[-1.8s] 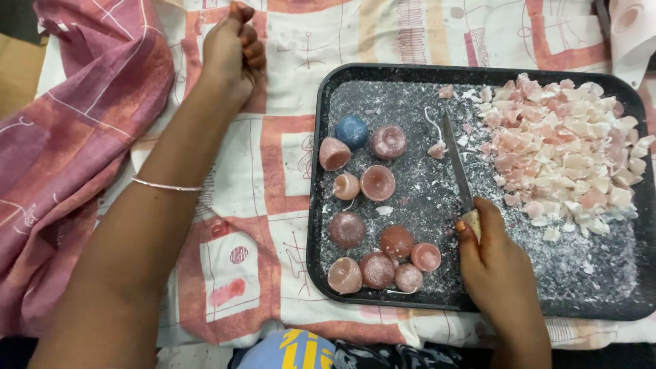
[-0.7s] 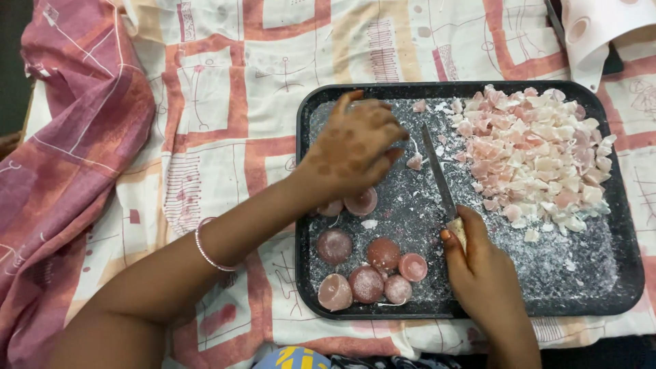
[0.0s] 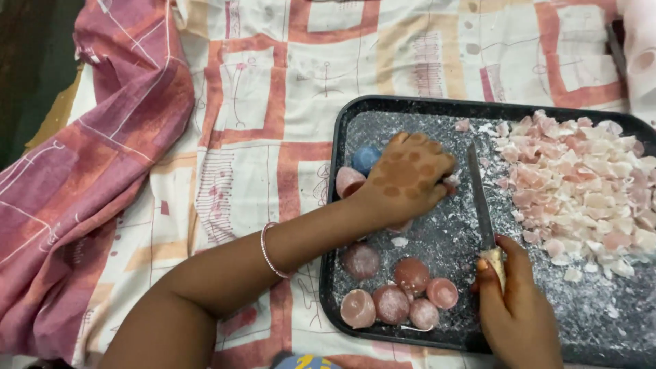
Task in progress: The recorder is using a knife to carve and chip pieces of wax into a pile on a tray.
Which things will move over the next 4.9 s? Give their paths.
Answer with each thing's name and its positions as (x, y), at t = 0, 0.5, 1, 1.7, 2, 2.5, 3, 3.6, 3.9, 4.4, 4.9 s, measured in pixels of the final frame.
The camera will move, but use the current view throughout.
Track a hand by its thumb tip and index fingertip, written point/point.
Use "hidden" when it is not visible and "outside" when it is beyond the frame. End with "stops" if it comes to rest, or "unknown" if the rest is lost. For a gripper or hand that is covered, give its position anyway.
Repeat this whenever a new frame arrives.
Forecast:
knife with cream handle: (487, 234) (576, 237) outside (475, 230) (474, 230) (474, 230) (472, 228) stops
left hand: (453, 192)/(445, 176) (449, 184)/(439, 184) (471, 185)/(462, 171) (454, 187)/(447, 184) (458, 190)/(452, 181) (452, 193)/(449, 178) (451, 189)/(446, 183) (447, 188)/(449, 180) (480, 160)/(469, 144) (551, 125)/(494, 96) (551, 134)/(486, 115)
right hand: (485, 266)/(500, 242) (574, 270)/(586, 247) (540, 269)/(541, 247) (466, 261)/(485, 240) (469, 264)/(484, 242) (469, 259)/(483, 239) (467, 259)/(484, 243) (463, 257)/(480, 243) (466, 261)/(481, 243) (466, 257)/(484, 248) (464, 254)/(483, 253)

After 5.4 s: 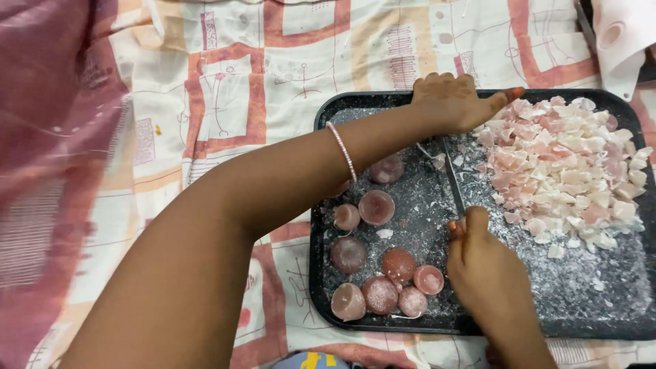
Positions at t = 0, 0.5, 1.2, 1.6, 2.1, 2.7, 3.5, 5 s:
knife with cream handle: (458, 201) (480, 198) (506, 201) (489, 215) (472, 215) (468, 207) (462, 212) (466, 209)
small pink wax piece with wick: (439, 161) (457, 156) (459, 147) (461, 151) (450, 144) (457, 146) (467, 150) (467, 150)
left hand: (520, 96)/(462, 106) (446, 161)/(437, 139) (448, 171)/(457, 143) (444, 149)/(439, 154) (436, 160)/(439, 149) (436, 156)/(439, 156) (512, 81)/(471, 71) (535, 85)/(474, 70)
right hand: (458, 231)/(474, 222) (471, 222)/(488, 213) (494, 226)/(489, 225) (486, 242)/(496, 231) (469, 239)/(480, 227) (464, 234)/(478, 225) (455, 237)/(473, 239) (456, 234)/(474, 238)

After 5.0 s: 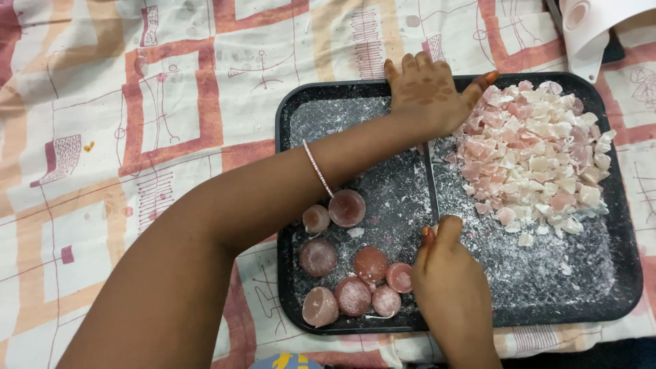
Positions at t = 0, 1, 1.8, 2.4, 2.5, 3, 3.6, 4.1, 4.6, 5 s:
knife with cream handle: (435, 207) (443, 211) (448, 208) (444, 206) (443, 205) (444, 207) (441, 203) (443, 205) (499, 204) (464, 177)
left hand: (496, 79)/(437, 65) (484, 77)/(439, 70) (492, 77)/(437, 66) (498, 77)/(435, 56) (493, 78)/(435, 53) (505, 95)/(436, 65) (507, 97)/(438, 72) (388, 115)/(372, 94) (351, 191)/(342, 146) (348, 182)/(345, 142)
right hand: (426, 233)/(443, 236) (432, 232)/(449, 230) (440, 230)/(454, 226) (438, 227)/(453, 232) (439, 228)/(454, 232) (440, 228)/(457, 234) (436, 225)/(452, 226) (440, 232)/(456, 232) (491, 224)/(505, 228) (464, 202)/(481, 188)

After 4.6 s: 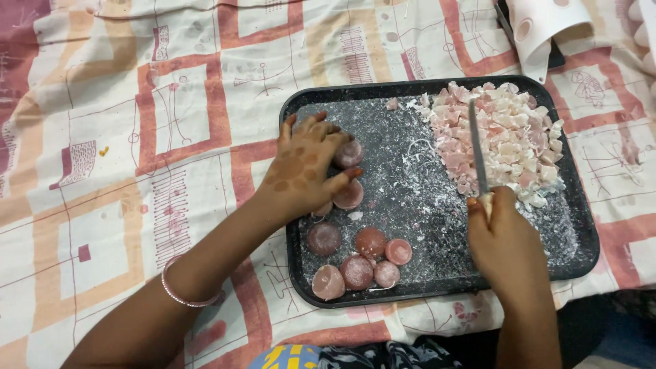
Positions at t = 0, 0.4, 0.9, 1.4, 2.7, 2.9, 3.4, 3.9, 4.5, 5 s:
knife with cream handle: (483, 182) (452, 162) (508, 220) (514, 219) (514, 215) (513, 216) (510, 214) (509, 214) (443, 205) (424, 197)
pink dome-shaped wax candle: (306, 177) (306, 177) (306, 177) (306, 177) (312, 180) (315, 185) (343, 175) (402, 178) (391, 160) (391, 163)
left hand: (357, 176)/(347, 138) (354, 169)/(350, 135) (354, 228)/(370, 198) (348, 239)/(373, 208) (315, 199)/(302, 158) (314, 203)/(301, 159) (339, 195)/(337, 133) (391, 194)/(411, 165) (384, 175)/(381, 158) (383, 174)/(377, 161)
right hand: (477, 198)/(489, 204) (454, 182)/(466, 171) (497, 247)/(511, 231) (507, 246)/(517, 227) (509, 243)/(517, 226) (507, 242)/(514, 225) (503, 242)/(511, 224) (505, 241)/(511, 222) (443, 235)/(452, 211) (425, 221)/(440, 195)

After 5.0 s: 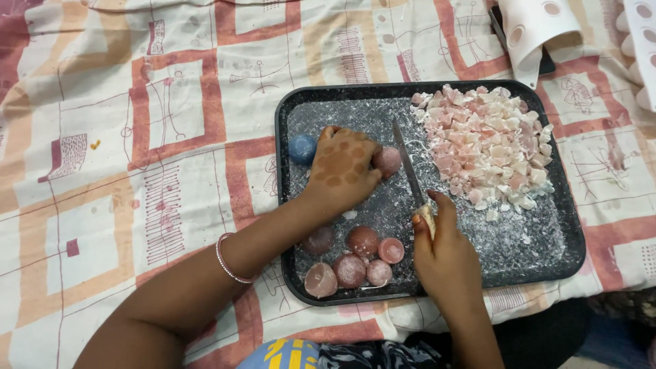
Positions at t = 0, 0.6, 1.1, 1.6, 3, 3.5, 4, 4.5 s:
knife with cream handle: (418, 195) (413, 191) (411, 184) (419, 206) (411, 179) (411, 168) stops
right hand: (419, 219)/(434, 193) (412, 216)/(425, 198) (409, 209)/(423, 198) (416, 232)/(432, 225) (408, 200)/(423, 196) (408, 189)/(425, 187) stops

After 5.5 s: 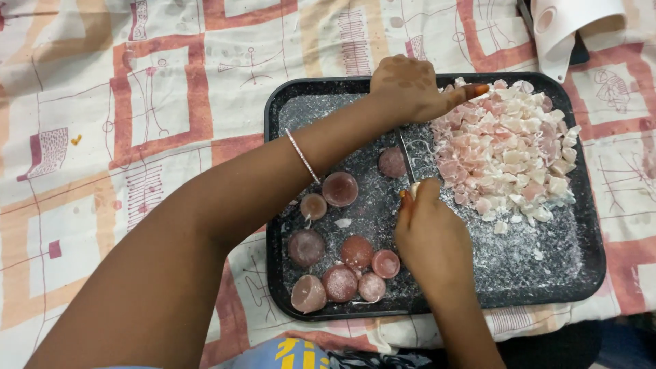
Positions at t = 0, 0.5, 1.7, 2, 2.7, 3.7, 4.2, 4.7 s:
knife with cream handle: (410, 172) (405, 175) (400, 173) (401, 169) (453, 154) (423, 209) (407, 214) (408, 218)
pink dome-shaped wax candle: (393, 162) (393, 162) (393, 162) (393, 162) (393, 160) (350, 111) (350, 111) hidden
pink wax slice: hidden hidden (411, 156) (411, 156) (411, 156) (386, 169) (386, 171) hidden
left hand: (476, 97)/(415, 97) (482, 106)/(415, 84) (473, 100)/(421, 89) (475, 106)/(422, 92) (395, 175)/(400, 140) (389, 178)/(384, 155) (386, 180)/(384, 160) (409, 143)/(402, 108)
right hand: (407, 194)/(424, 199) (401, 195)/(418, 201) (396, 192)/(412, 200) (398, 187)/(414, 195) (438, 170)/(434, 186) (422, 242)/(431, 224) (407, 247)/(421, 227) (404, 246)/(421, 248)

